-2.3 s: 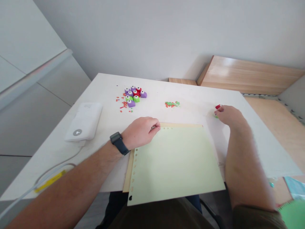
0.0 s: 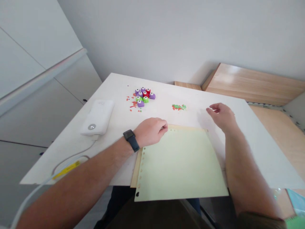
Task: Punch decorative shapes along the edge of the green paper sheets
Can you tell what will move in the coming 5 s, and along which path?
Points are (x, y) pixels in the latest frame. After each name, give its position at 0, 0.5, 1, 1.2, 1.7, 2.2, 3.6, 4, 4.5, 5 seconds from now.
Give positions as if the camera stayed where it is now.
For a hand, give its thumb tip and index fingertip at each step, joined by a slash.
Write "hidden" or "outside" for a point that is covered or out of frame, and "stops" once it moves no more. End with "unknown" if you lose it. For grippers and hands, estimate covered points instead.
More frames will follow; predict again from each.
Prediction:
purple craft punch: (140, 104) (140, 104) (142, 105) (143, 106) (177, 107) (187, 118) (184, 125) stops
left hand: (167, 129)/(165, 132) (167, 129)/(165, 132) (167, 128)/(164, 132) (167, 129)/(164, 132) (166, 126)/(165, 129) (165, 126)/(164, 128) (167, 124)/(166, 126) stops
right hand: (209, 109)/(211, 108) (152, 108)/(150, 101) (142, 107)/(141, 104) (143, 108)/(143, 104) (177, 112)/(179, 105) (190, 120)/(188, 116) (184, 129)/(179, 123) (184, 130)/(179, 125) (184, 130)/(179, 126) (184, 131)/(179, 127)

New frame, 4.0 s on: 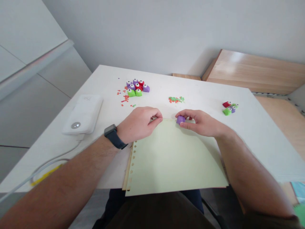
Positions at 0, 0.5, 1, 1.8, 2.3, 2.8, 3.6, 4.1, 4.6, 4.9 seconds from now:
purple craft punch: (181, 120) (180, 120) (180, 121) (180, 120) (180, 120) (180, 118) (184, 110) (186, 106) (217, 105) (220, 109)
right hand: (182, 125)/(175, 119) (182, 125)/(176, 120) (181, 126)/(176, 122) (181, 125)/(175, 122) (180, 124)/(176, 121) (182, 124)/(175, 118) (184, 112)/(181, 106) (187, 111)/(184, 101) (214, 108)/(214, 103) (222, 110)/(219, 110)

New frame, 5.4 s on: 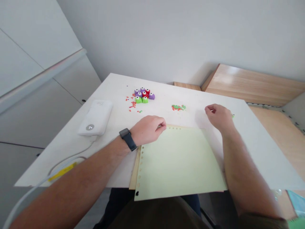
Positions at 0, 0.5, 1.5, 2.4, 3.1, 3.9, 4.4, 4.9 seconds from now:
purple craft punch: (152, 97) (152, 97) (187, 115) (186, 123) (191, 132) (189, 122) (188, 123) (187, 126)
right hand: (207, 109)/(207, 110) (154, 100)/(155, 94) (190, 115)/(188, 112) (187, 125)/(182, 120) (191, 137)/(192, 130) (190, 128)/(187, 123) (190, 127)/(183, 120) (189, 131)/(181, 122)

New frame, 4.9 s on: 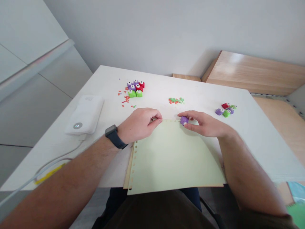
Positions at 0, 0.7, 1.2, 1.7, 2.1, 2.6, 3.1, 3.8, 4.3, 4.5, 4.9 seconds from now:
purple craft punch: (184, 120) (184, 122) (184, 122) (184, 122) (183, 122) (187, 113) (187, 107) (188, 108) (189, 107) (187, 109) (186, 109)
right hand: (186, 125)/(177, 116) (184, 128)/(179, 123) (184, 127)/(180, 123) (183, 127)/(180, 124) (183, 128)/(179, 124) (187, 119)/(183, 114) (185, 111)/(184, 106) (187, 111)/(185, 102) (190, 112)/(187, 102) (189, 114)/(184, 105) (188, 113)/(185, 104)

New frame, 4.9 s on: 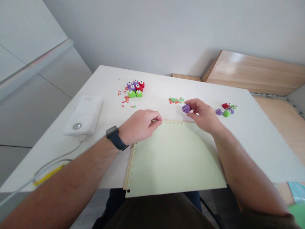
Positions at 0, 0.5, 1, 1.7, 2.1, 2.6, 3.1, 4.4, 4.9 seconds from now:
purple craft punch: (186, 109) (187, 109) (183, 114) (193, 114) (190, 116) (191, 109) (186, 108) hidden hidden
right hand: (188, 113)/(185, 104) (191, 112)/(184, 106) (187, 113)/(185, 111) (195, 114)/(196, 113) (193, 119)/(191, 115) (192, 112)/(191, 108) (187, 111)/(185, 107) unknown

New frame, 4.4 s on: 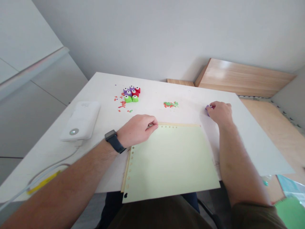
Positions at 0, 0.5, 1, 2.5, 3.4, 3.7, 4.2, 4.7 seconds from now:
green craft punch: (135, 99) (135, 99) (135, 99) (183, 114) (181, 122) stops

